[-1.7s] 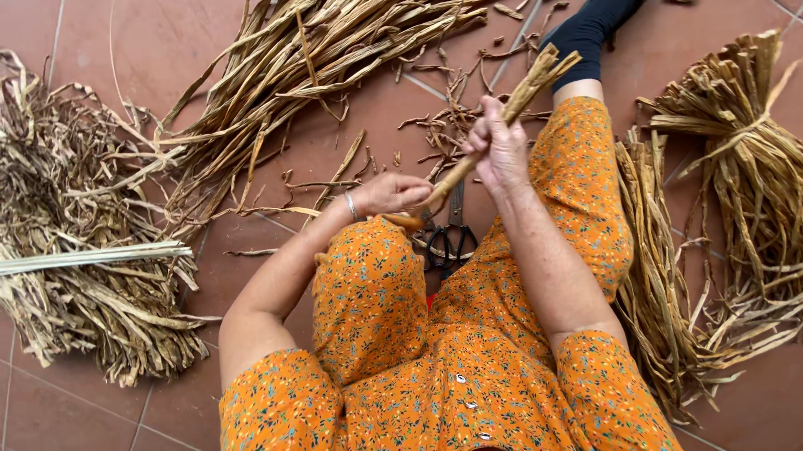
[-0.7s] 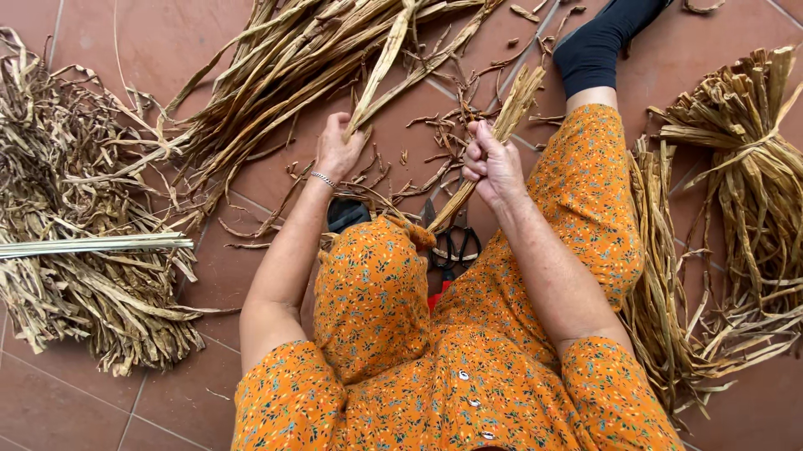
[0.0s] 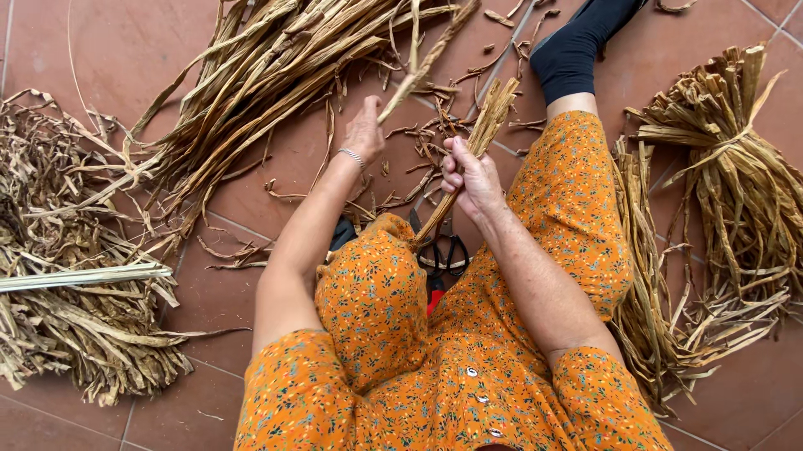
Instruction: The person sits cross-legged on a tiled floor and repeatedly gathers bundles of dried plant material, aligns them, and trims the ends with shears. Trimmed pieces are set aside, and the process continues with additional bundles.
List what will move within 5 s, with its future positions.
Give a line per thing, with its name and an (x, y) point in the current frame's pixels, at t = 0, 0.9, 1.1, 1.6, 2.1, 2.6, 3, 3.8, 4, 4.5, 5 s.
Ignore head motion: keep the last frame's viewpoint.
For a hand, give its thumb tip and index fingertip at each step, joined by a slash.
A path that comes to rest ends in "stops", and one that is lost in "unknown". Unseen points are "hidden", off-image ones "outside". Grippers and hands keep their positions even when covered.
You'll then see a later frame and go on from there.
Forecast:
bundle of dried plant stalks: (467, 163) (440, 160) (441, 163) (450, 171) (471, 174) (451, 171) (513, 147) (490, 157) (491, 161) (439, 178) (443, 173)
left hand: (381, 123)/(382, 103) (384, 201)/(393, 201) (391, 189)/(402, 183) (410, 206)/(417, 199) (338, 161)/(333, 157) (432, 157)/(431, 157) (290, 236)/(289, 232) (309, 113)/(305, 99) (298, 137)/(303, 129) (330, 177)/(336, 174) (386, 190)/(395, 187)
right hand: (459, 140)/(449, 146) (443, 131)/(437, 125) (442, 134)/(435, 118) (454, 130)/(442, 137) (487, 114)/(469, 135) (448, 136)/(431, 130) (603, 82)/(581, 87) (494, 109)/(486, 112) (475, 121)/(470, 120) (432, 141)/(417, 137) (441, 136)/(434, 127)

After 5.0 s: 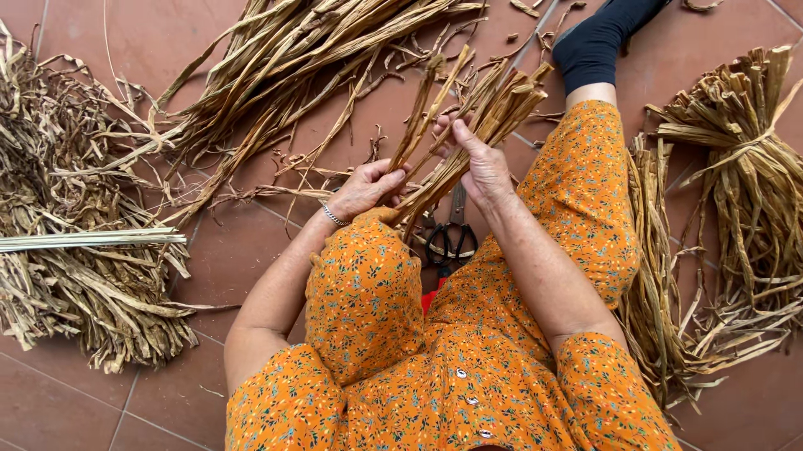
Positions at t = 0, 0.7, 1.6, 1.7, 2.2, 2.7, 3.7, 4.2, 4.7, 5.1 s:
bundle of dried plant stalks: (459, 160) (452, 156) (464, 167) (461, 167) (458, 155) (457, 151) (464, 164) (446, 175) (453, 161) (474, 173)
left hand: (401, 177)/(410, 175) (423, 178)/(430, 189) (339, 123)/(340, 113) (351, 140)/(355, 129) (372, 192)/(378, 181) (423, 166)/(429, 155) (343, 108)/(347, 100) (376, 212)/(405, 202) (355, 207)/(369, 198) (371, 135)/(370, 129)
right hand: (459, 123)/(453, 115) (446, 136)/(439, 123) (467, 125)/(453, 133) (459, 127)/(446, 130) (479, 114)/(472, 103) (452, 129)/(447, 115) (474, 115)/(467, 126) (446, 135)/(431, 139) (463, 125)/(453, 113) (488, 127)/(479, 127)

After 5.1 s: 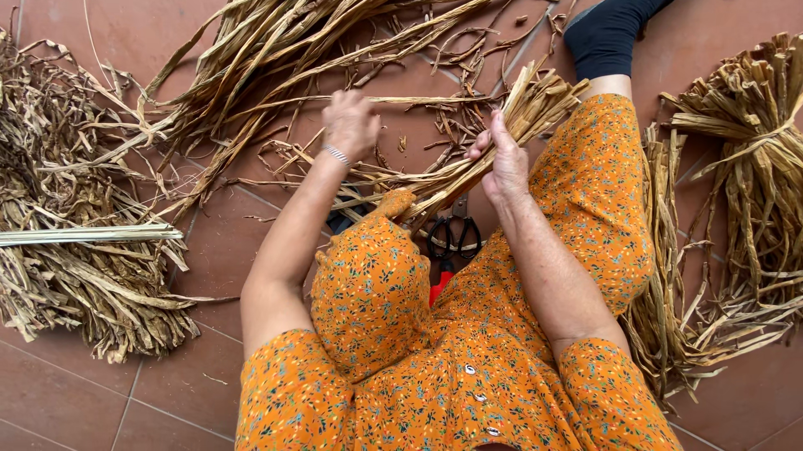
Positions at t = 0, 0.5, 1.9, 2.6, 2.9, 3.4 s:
bundle of dried plant stalks: (479, 163) (483, 162) (495, 163) (486, 206) (482, 208) (475, 202)
left hand: (372, 121)/(370, 115) (411, 69)/(406, 54) (418, 184)/(428, 178) (433, 209)/(442, 195) (442, 216)/(445, 189) (442, 200)/(447, 186)
right hand: (495, 115)/(486, 114) (489, 126)/(479, 127) (529, 137)/(521, 122) (504, 186)/(508, 173) (504, 184)/(506, 174) (487, 190)/(493, 176)

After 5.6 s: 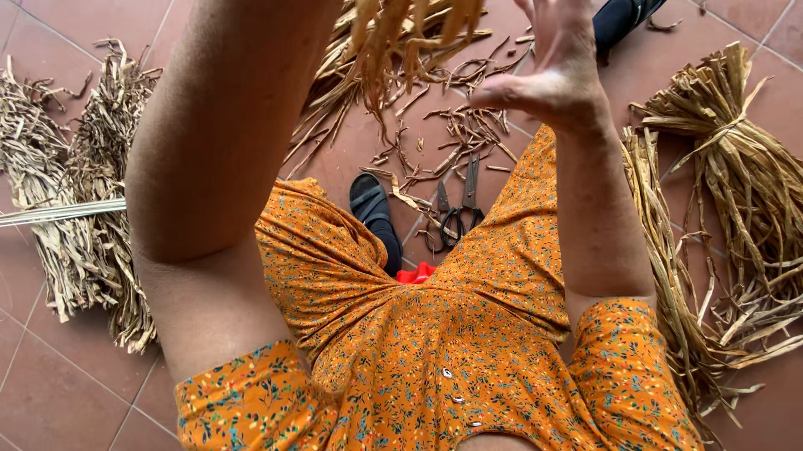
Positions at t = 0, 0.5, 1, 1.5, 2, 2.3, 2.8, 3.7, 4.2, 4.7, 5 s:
bundle of dried plant stalks: hidden (415, 52) (300, 66) (402, 136) (431, 125) (384, 130) (371, 121) (372, 111) (375, 116) (379, 121) (384, 121)
large black-handled shears: (467, 207) (467, 207) (467, 207) (467, 207) (467, 207) (467, 207) (464, 208) (460, 180) (450, 165) (430, 152) (434, 160)
right hand: (487, 106)/outside (428, 112)/(422, 76) (481, 105)/(494, 102) (490, 99)/(500, 107) (506, 77)/(510, 62) (522, 99)/(531, 92) (462, 235)/(477, 215) (455, 195)/(480, 193) (461, 185)/(457, 183) (442, 171)/(433, 175) (445, 178)/(434, 187)

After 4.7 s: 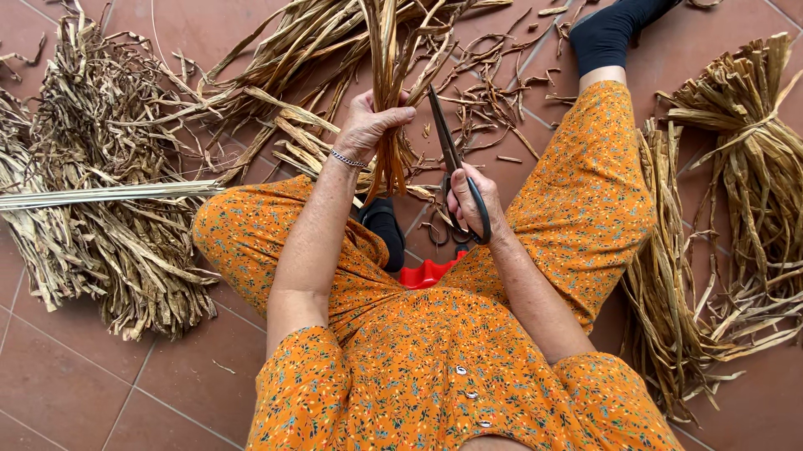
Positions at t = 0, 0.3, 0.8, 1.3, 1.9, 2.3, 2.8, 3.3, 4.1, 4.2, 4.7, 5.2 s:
bundle of dried plant stalks: (386, 106) (392, 107) (393, 109) (402, 111) (411, 116) (412, 121) (419, 129) (417, 132) (366, 120) (366, 122) (353, 117) (353, 120)
large black-handled shears: (455, 169) (457, 175) (458, 175) (479, 150) (488, 142) (492, 139) (499, 128) (486, 149) (527, 145) (532, 136) (514, 172) (484, 165)
left hand: (410, 112)/(406, 98) (416, 114)/(411, 100) (416, 118)/(411, 103) (426, 126)/(422, 111) (428, 131)/(426, 121) (429, 136)/(428, 126) (431, 150)/(431, 139) (429, 152)/(428, 144) (386, 130)/(382, 139) (387, 134)/(384, 140) (373, 115)/(375, 117) (371, 118)/(372, 126)
right hand: (456, 170)/(443, 168) (459, 176)/(443, 181) (466, 173)/(442, 180) (467, 166)/(477, 135) (471, 168)/(490, 127) (462, 170)/(494, 120) (470, 161)/(506, 109) (466, 168)/(484, 134) (530, 149)/(501, 129) (532, 136)/(503, 118) (533, 176)/(477, 166) (497, 159)/(446, 161)

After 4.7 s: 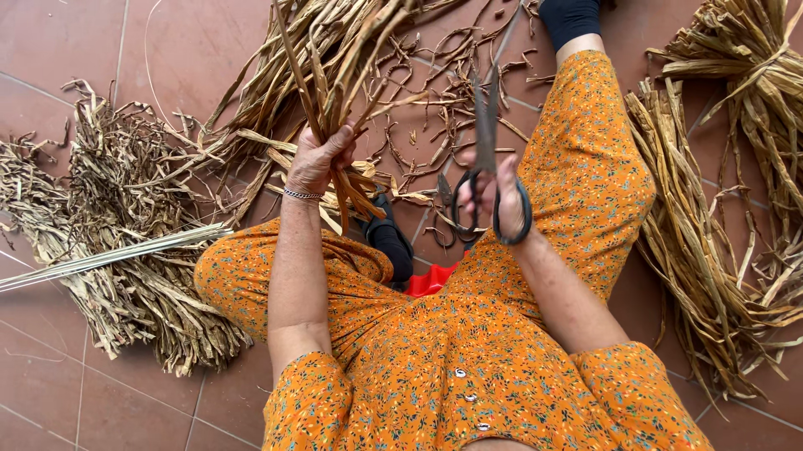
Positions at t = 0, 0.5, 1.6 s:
large black-handled shears: (487, 160) (454, 159) (487, 128)
left hand: (347, 130)/(352, 131) (347, 133)/(351, 140) (349, 153)/(350, 150)
right hand: (518, 160)/(463, 159) (477, 149)/(431, 159) (501, 128)/(465, 127)

